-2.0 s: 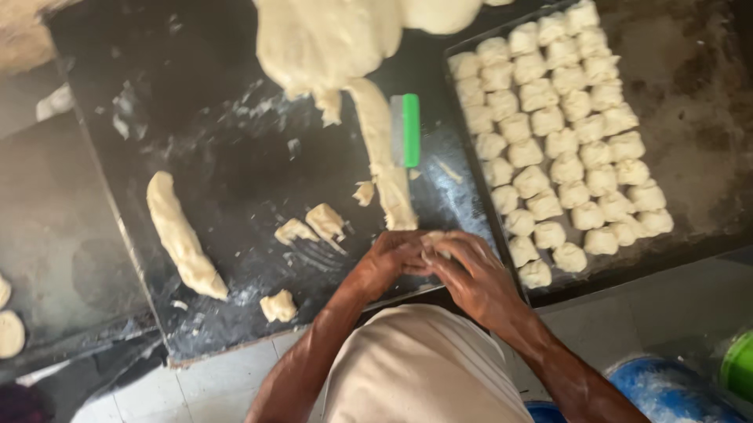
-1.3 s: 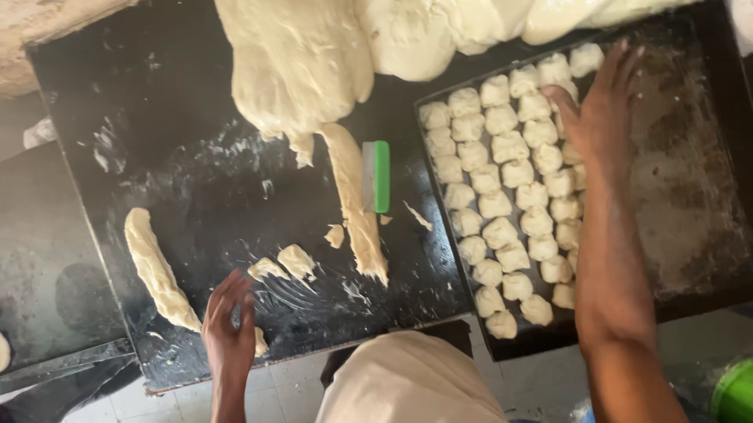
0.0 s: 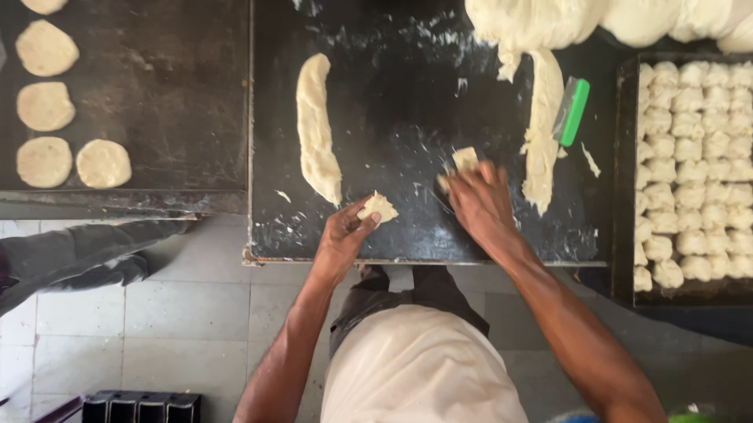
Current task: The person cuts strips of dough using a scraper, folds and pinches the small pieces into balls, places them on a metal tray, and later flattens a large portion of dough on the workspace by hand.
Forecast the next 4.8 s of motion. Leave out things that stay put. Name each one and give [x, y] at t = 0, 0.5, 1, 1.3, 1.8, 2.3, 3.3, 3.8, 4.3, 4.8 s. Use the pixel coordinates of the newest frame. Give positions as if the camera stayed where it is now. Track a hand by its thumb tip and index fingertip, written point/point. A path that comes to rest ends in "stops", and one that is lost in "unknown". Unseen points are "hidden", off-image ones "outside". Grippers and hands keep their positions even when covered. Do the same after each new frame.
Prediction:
green-handled dough scraper: [572, 112] [572, 112] [572, 112] [572, 112] [572, 112] [572, 112] [609, 9] [586, 4] stops
ragged dough strip: [542, 132] [542, 132] [542, 132] [542, 132] [542, 132] [542, 132] [532, 126] [540, 155] [502, 227] [493, 229]
small dough piece: [378, 209] [415, 241] [424, 227] [435, 214] [527, 214] outside outside stops
left hand: [378, 217]/[374, 198] [416, 248]/[423, 223] [423, 245]/[429, 223] [431, 222]/[436, 202] [527, 209]/[538, 208] [582, 158]/[580, 145] [550, 61]/[559, 46] [567, 134]/[574, 108] [468, 235]/[464, 200] [390, 244]/[413, 219]
right hand: [450, 189]/[446, 179] [424, 242]/[424, 225] [440, 237]/[434, 212] [491, 271]/[488, 267] [551, 236]/[551, 216] outside [620, 2]/outside [530, 196]/[565, 177] [545, 266]/[577, 201] [415, 291]/[438, 223]

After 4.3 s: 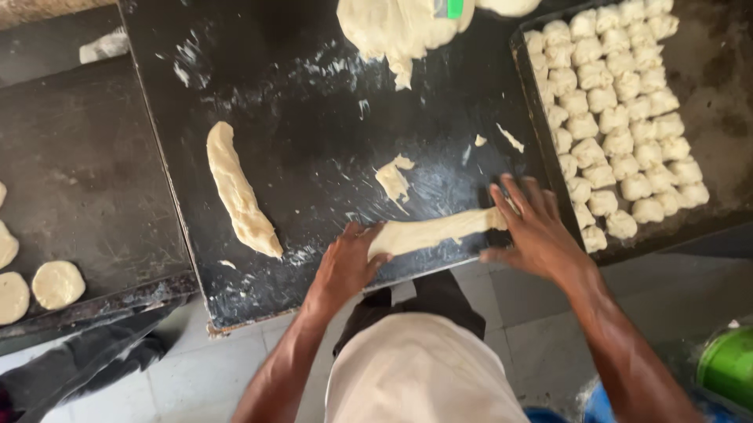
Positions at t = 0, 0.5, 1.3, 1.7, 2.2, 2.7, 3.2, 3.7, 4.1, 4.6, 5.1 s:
green-handled dough scraper: [448, 7] [448, 7] [426, 1] [364, 172] [299, 239] [399, 215] [475, 181] [528, 172] [459, 110] stops
ragged dough strip: [435, 231] [425, 236] [405, 246] [405, 246] [405, 246] hidden hidden hidden hidden hidden hidden
small dough piece: hidden hidden hidden hidden hidden [289, 275] [326, 260] [344, 268] [403, 217] [392, 210] [359, 209]
left hand: [393, 254]/[383, 221] [330, 280]/[344, 251] [330, 292]/[328, 267] [344, 287]/[292, 246] [309, 292]/[289, 264] [290, 290]/[278, 259] [343, 263]/[329, 249] [351, 260]/[347, 250] [404, 216]/[405, 196] [393, 215]/[392, 200] [363, 218]/[361, 201]
right hand: [483, 258]/[495, 188] [367, 317]/[373, 246] [415, 1]/outside [362, 168]/[364, 136] [299, 251]/[290, 226] [395, 227]/[398, 202] [463, 197]/[476, 170] [511, 184]/[523, 160] [492, 115]/[489, 104] [513, 114]/[506, 101] [409, 181]/[392, 172]

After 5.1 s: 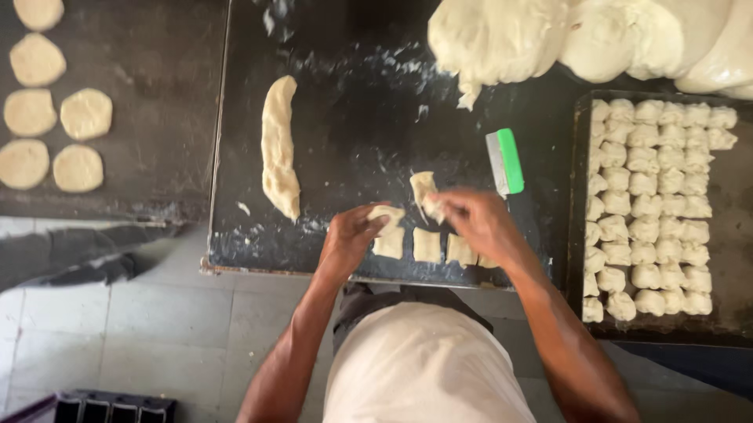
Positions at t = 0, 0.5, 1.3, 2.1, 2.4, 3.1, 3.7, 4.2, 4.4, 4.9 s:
small dough piece: [384, 217] [395, 242] [508, 238] [720, 140] stops
small dough piece: [497, 255] [497, 255] [497, 255] [497, 255] [472, 235] [338, 139] [386, 196] [477, 218] [502, 236] outside
narrow dough end piece: [517, 258] [517, 258] [517, 258] [517, 258] [483, 240] hidden hidden hidden hidden hidden
left hand: [387, 226]/[389, 210] [392, 241]/[411, 228] [497, 240]/[514, 233] [462, 229]/[473, 212] [451, 240]/[470, 227] [340, 139]/[336, 127] [371, 195]/[394, 180] [475, 219]/[485, 205] [501, 232]/[511, 237] [511, 176]/[529, 172]
right hand: [442, 208]/[431, 195] [398, 269]/[399, 235] [504, 258]/[514, 247] [680, 204]/[683, 202] [476, 257]/[485, 244] [385, 201]/[365, 185] [389, 223]/[379, 202] [485, 235]/[494, 216] [511, 255]/[516, 234] outside

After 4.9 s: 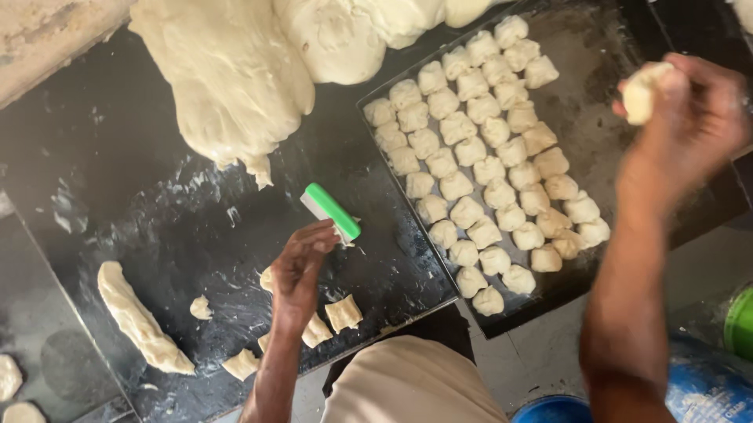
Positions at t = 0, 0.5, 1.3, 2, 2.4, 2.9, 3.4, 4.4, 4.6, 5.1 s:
small dough piece: [315, 331] [308, 308] [194, 371] [270, 350] [319, 306] [582, 160] [490, 135] stops
small dough piece: [344, 313] [344, 313] [344, 313] [344, 313] [344, 313] [344, 313] [313, 306] [276, 308] [269, 339] [245, 372]
small dough piece: [644, 93] hidden hidden [487, 107] stops
left hand: [322, 244]/[328, 235] [301, 331]/[300, 308] [163, 407]/[166, 388] [249, 398]/[245, 371] [300, 324]/[317, 306] [308, 259]/[322, 237] [306, 326]/[313, 302] [248, 335]/[250, 308] [243, 380]/[250, 343] outside/[210, 404]
right hand: [685, 56]/[669, 40] [415, 154]/[398, 149] [178, 407]/[176, 404] [253, 390]/[248, 357] [316, 361]/[302, 339] [586, 161]/[582, 165] [443, 145]/[439, 131] [293, 358]/[286, 340] [238, 375]/[231, 345] [227, 414]/[213, 381]

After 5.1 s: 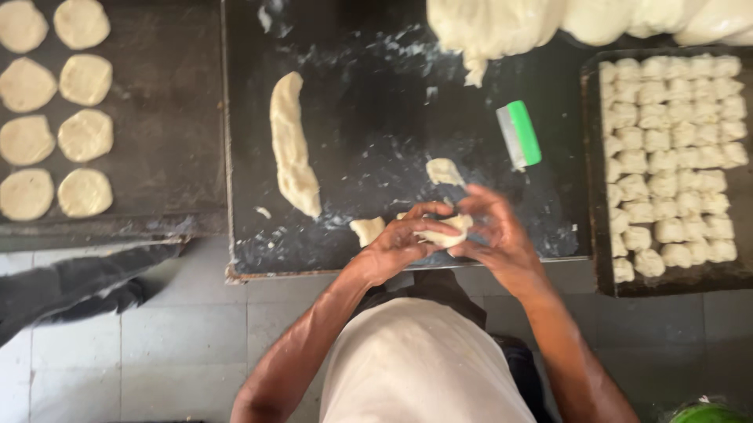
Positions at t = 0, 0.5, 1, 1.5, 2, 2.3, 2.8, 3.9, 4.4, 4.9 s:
ragged dough scrap: [444, 172] [444, 172] [444, 172] [444, 172] [444, 172] [424, 190] [436, 240] hidden hidden hidden
small dough piece: [422, 228] [422, 228] [422, 228] [422, 228] [416, 204] [357, 230] [409, 225] [455, 198] [555, 218] outside
small dough piece: [445, 231] [480, 209] [568, 234] [736, 175] stops
left hand: [437, 251]/[452, 231] [490, 220]/[494, 204] [574, 226]/[591, 224] [481, 165]/[487, 156] [405, 205]/[409, 195] [357, 229]/[362, 213] [405, 236]/[414, 219] [454, 208]/[458, 193] [543, 217]/[546, 219] [521, 137]/[526, 127]
right hand: [454, 249]/[463, 214] [534, 257]/[530, 217] [593, 240]/[611, 218] outside [602, 171]/[600, 155] [438, 198]/[437, 192] [444, 242]/[445, 211] [529, 269]/[522, 258] [557, 239]/[575, 222] outside

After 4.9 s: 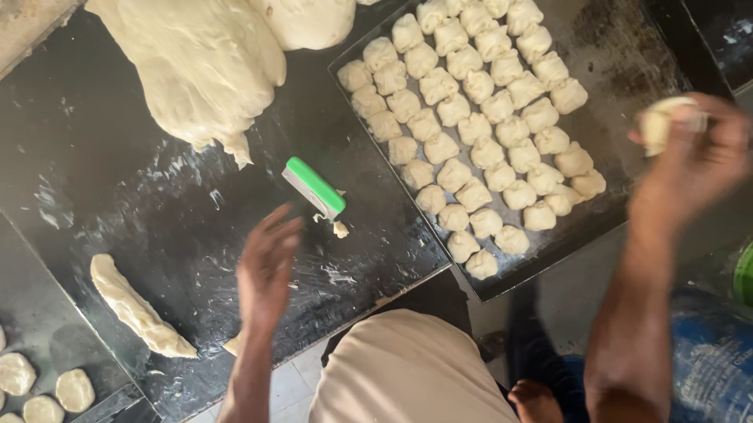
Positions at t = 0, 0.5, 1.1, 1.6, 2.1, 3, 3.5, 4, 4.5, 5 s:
thick dough strip: [134, 310] [134, 310] [134, 310] [134, 310] [134, 310] [134, 310] [134, 310] [134, 310] [116, 334] [296, 312]
small dough piece: [233, 345] [224, 351] [247, 375] [272, 353] [264, 362] [383, 283] [576, 168] hidden hidden hidden
small dough piece: [666, 122] [529, 145] [529, 145] [529, 145] [529, 145] [529, 145] [529, 145] hidden hidden hidden
left hand: [293, 244]/[296, 226] [218, 367]/[217, 350] [235, 391]/[243, 364] [249, 378]/[248, 343] [243, 384]/[249, 357] [350, 309]/[364, 287] [286, 285]/[295, 271] [203, 387]/[206, 371] outside [234, 365]/[234, 341]
right hand: [699, 110]/[684, 103] [348, 223]/[343, 203] [211, 198]/[206, 197] [264, 366]/[259, 349] [239, 411]/[219, 400] [374, 297]/[366, 277] [577, 191]/[646, 159] unknown

